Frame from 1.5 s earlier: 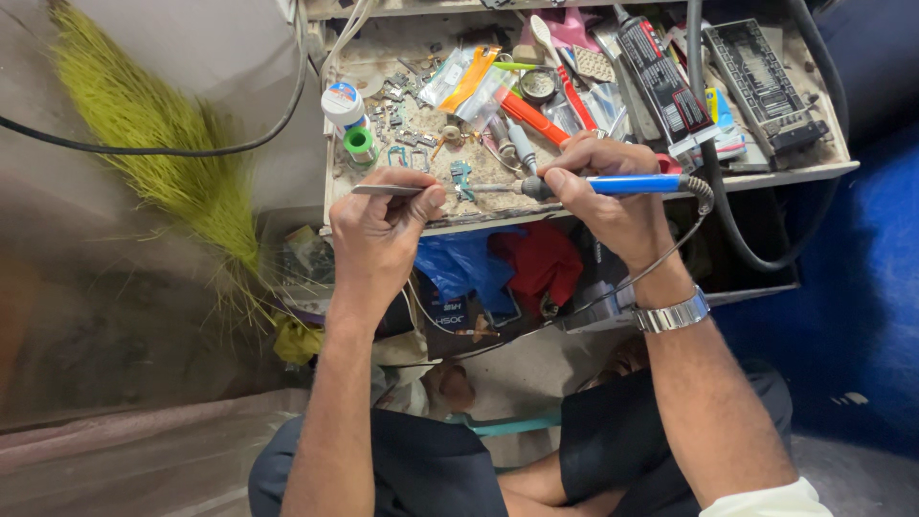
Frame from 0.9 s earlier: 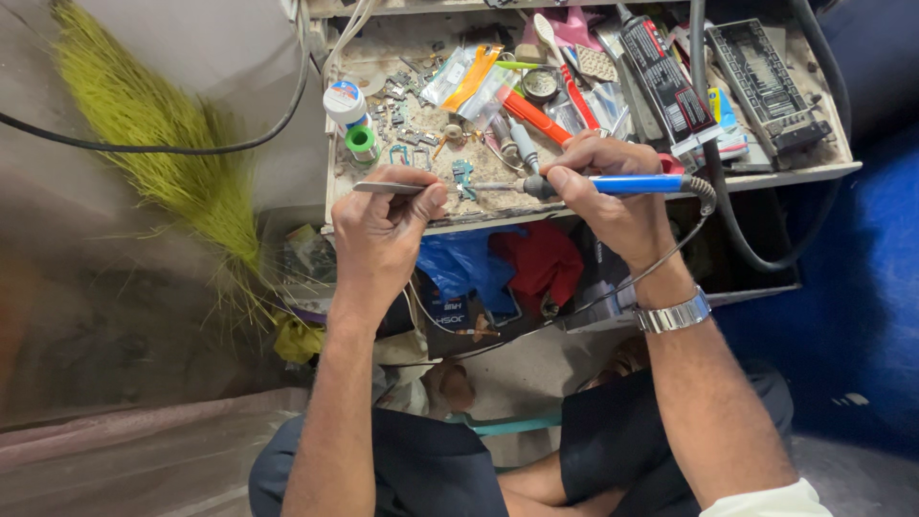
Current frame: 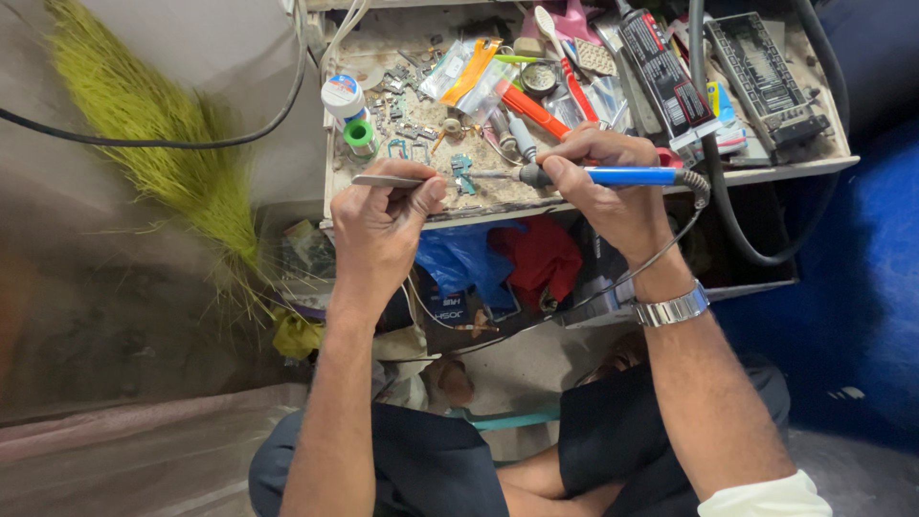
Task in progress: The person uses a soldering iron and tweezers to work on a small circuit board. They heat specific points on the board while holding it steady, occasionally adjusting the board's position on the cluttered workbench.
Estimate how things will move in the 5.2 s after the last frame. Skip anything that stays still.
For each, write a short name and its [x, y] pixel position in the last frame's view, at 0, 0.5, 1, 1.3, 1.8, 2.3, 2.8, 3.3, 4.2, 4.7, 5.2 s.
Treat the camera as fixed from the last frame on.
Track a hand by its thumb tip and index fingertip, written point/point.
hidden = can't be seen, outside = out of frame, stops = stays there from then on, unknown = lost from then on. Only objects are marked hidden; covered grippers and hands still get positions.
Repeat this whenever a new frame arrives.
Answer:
blue soldering iron: [586, 175] [592, 176] [591, 175] [591, 178] [594, 177] [592, 176] [594, 177] [594, 178] [594, 179] [597, 168] [612, 131]
metal tweezers: [401, 181] [399, 180] [399, 179] [399, 181] [401, 180] [399, 180] [399, 180] [400, 181] [401, 182] [357, 171] [410, 64]
left hand: [443, 183]/[434, 176] [441, 182]/[433, 176] [441, 180]/[432, 173] [440, 182]/[431, 175] [441, 181]/[433, 176] [441, 181]/[432, 175] [441, 182]/[433, 177] [443, 182]/[434, 175] [443, 181]/[434, 178] [403, 162]/[399, 150] [403, 89]/[385, 93]
right hand: [551, 162]/[545, 162] [559, 165]/[551, 164] [557, 167]/[554, 168] [555, 166]/[554, 170] [555, 167]/[554, 170] [556, 166]/[552, 168] [557, 167]/[552, 170] [559, 166]/[553, 169] [560, 166]/[554, 168] [565, 149]/[554, 151] [583, 134]/[583, 90]

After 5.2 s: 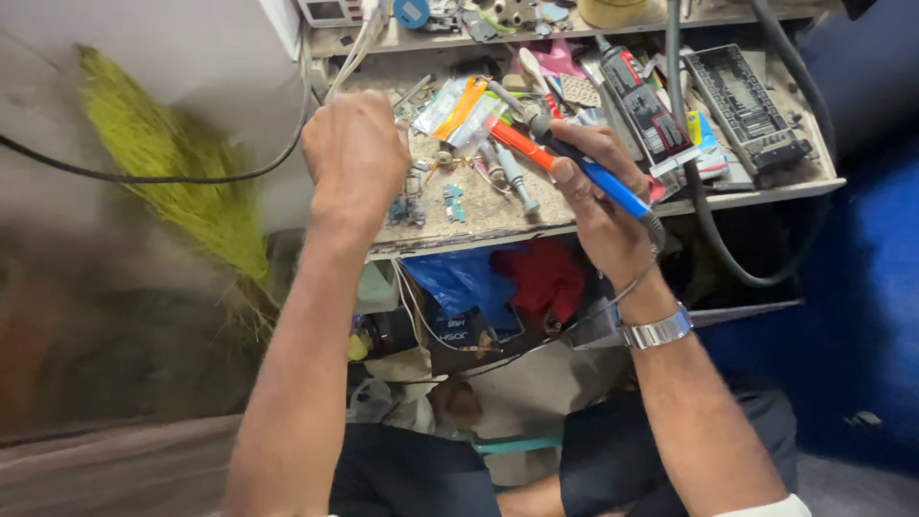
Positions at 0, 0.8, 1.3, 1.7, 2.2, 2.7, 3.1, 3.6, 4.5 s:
blue soldering iron: [582, 164] [588, 160] [589, 161] [588, 161] [589, 158] [590, 159] [591, 159] [588, 158] [606, 210]
metal tweezers: [404, 101] [405, 124] [408, 131] [384, 140] [446, 230] [434, 221] [423, 214] [409, 204] [382, 208]
small teal circuit board: [454, 203] [454, 203] [454, 203] [454, 203] [454, 203] [449, 205] [430, 187] stops
left hand: [397, 123]/[381, 126] [399, 148]/[380, 143] [379, 143]/[379, 147] [380, 151]/[365, 157] [434, 219]/[430, 234] [454, 221]/[453, 196] [475, 225]/[467, 197] [430, 197]/[421, 183] [418, 207]/[413, 192]
right hand: [554, 167]/[555, 126] [563, 166]/[561, 125] [562, 167]/[561, 126] [562, 167]/[561, 128] [566, 163]/[564, 121] [565, 163]/[564, 123] [566, 162]/[564, 124] [565, 162]/[563, 122] [567, 205]/[564, 186]

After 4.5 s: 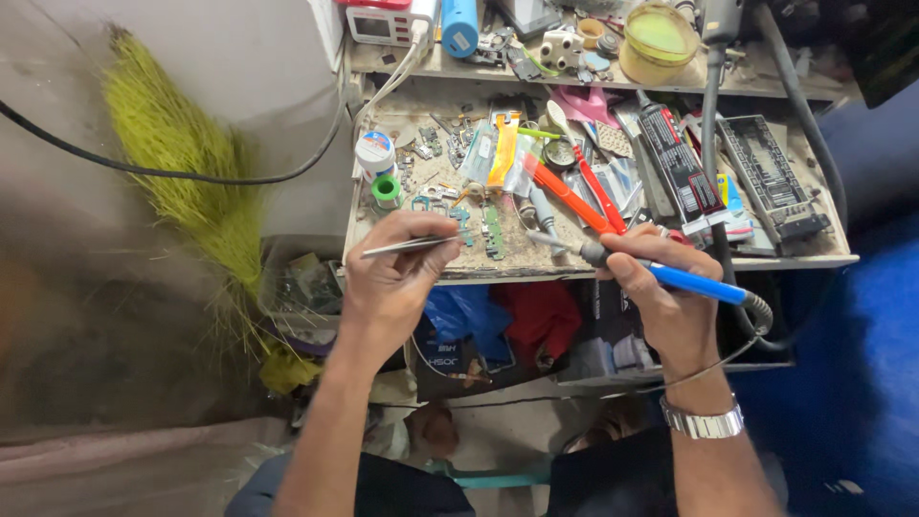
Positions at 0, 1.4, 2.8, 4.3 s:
blue soldering iron: [646, 269] [606, 256] stops
metal tweezers: [416, 244] [438, 242] stops
left hand: [454, 246]/[451, 231] [470, 241]/[464, 225] stops
right hand: [607, 260]/[603, 240] [573, 243]/[569, 234] stops

